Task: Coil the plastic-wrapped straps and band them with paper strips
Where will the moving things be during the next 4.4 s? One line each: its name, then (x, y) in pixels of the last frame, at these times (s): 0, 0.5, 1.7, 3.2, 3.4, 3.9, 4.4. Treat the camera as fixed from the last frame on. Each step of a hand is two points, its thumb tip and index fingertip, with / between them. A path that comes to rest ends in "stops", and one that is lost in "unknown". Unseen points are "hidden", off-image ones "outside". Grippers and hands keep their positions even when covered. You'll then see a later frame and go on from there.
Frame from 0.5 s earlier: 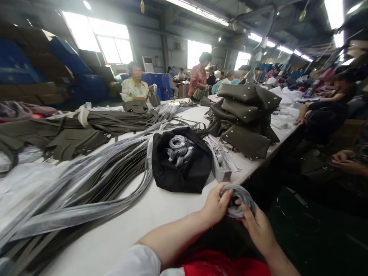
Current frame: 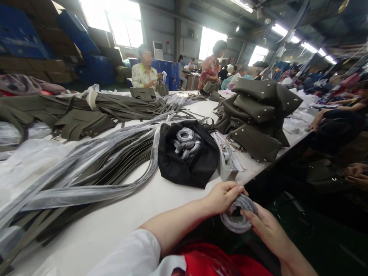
plastic-wrapped olive strap: (239, 213) (235, 220) (210, 192) (218, 199) (217, 200) (211, 196) (208, 189)
white paper strip: hidden hidden (242, 156) hidden hidden (226, 174) (220, 199)
left hand: (243, 187)/(247, 197) (250, 201)/(250, 209) (213, 180)/(215, 185) (220, 192)/(220, 193) (220, 192)/(220, 193) (215, 183)/(216, 187) (207, 173)/(210, 177)
right hand: (244, 210)/(235, 206) (241, 210)/(232, 209) (241, 161)/(243, 161) (224, 195)/(223, 196) (224, 194)/(223, 195) (234, 184)/(230, 185) (220, 206)/(217, 199)

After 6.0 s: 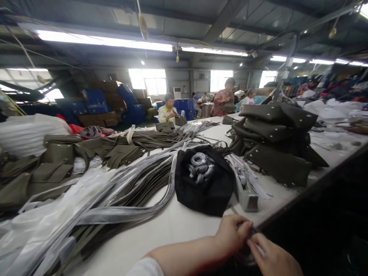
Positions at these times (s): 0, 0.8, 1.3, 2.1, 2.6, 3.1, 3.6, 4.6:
plastic-wrapped olive strap: (248, 247) outside outside outside (251, 236) (255, 253) (257, 234) (254, 216)
white paper strip: hidden (292, 263) (286, 264) (279, 264) (259, 232) (263, 250) (258, 229) (256, 213)
left hand: (250, 223)/(251, 227) outside unknown
right hand: (252, 243)/(255, 252) (285, 253)/(279, 264) unknown

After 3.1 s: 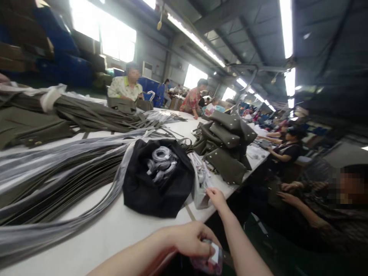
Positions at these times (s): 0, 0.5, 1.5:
plastic-wrapped olive strap: (207, 258) (212, 238) (211, 219)
white paper strip: (214, 253) (213, 233) (212, 216)
left hand: (210, 257)/(223, 259) (216, 235)/(219, 235) (209, 221)/(216, 214)
right hand: (204, 187)/(205, 190) (213, 200)/(214, 210) (213, 222)/(210, 232)

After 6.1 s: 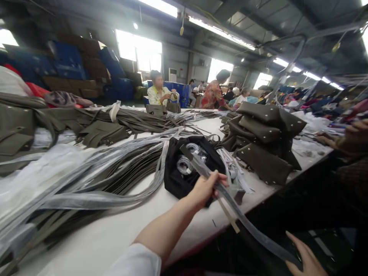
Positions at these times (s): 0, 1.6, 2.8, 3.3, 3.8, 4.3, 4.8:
plastic-wrapped olive strap: (236, 209) (266, 222) (249, 216) (258, 220) (230, 198) (249, 216) (232, 196)
right hand: (282, 252)/(279, 229) (270, 219)/(262, 232) unknown

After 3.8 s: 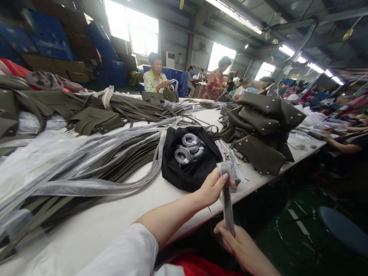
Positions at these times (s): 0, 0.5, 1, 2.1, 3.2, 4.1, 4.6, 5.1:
plastic-wrapped olive strap: (227, 188) (244, 204) (229, 186) (243, 203) (226, 183) (218, 175) (228, 186) (228, 187)
white paper strip: (227, 207) (227, 207) (227, 207) (227, 207) (227, 207) (251, 199) (245, 204) (240, 199)
left hand: (229, 175)/(232, 181) (244, 193)/(241, 217) (220, 165)/(234, 182) (244, 196)/(233, 212) (226, 173)/(229, 172) (217, 163)/(219, 163) (227, 175)/(229, 174) (227, 174)/(228, 174)
right hand: (222, 228)/(216, 233) (263, 207)/(256, 201) (235, 219)/(233, 219) (267, 207)/(263, 211) (240, 204)/(238, 197) (260, 210)/(256, 202) (260, 214)/(257, 205) (255, 213)/(255, 204)

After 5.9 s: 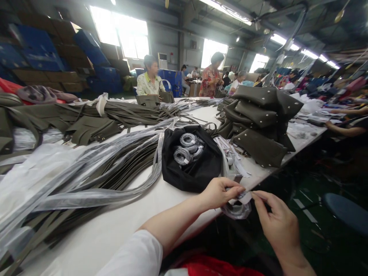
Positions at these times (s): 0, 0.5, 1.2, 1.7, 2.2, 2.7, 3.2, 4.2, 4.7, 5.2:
plastic-wrapped olive strap: (237, 205) (236, 214) (245, 220) (244, 218) (238, 199) (238, 209) (236, 199) (236, 187) (236, 187) (242, 193)
white paper strip: (245, 197) (248, 197) (257, 212) (250, 202) (246, 202) (243, 209) (240, 197) (237, 188) (237, 187) (241, 197)
left hand: (244, 190)/(244, 191) (251, 207)/(248, 203) (257, 220)/(254, 218) (251, 206)/(246, 214) (248, 211)/(242, 195) (250, 222)/(242, 211) (244, 201)/(244, 195) (237, 191)/(239, 186) (236, 193)/(240, 185) (236, 187)/(242, 191)
right hand: (255, 199)/(253, 195) (258, 192)/(252, 195) (250, 203)/(240, 201) (255, 202)/(251, 205) (249, 205)/(243, 203) (251, 209)/(245, 208) (259, 193)/(253, 187) (259, 186)/(255, 187) (239, 192)/(238, 201) (234, 191)/(237, 208)

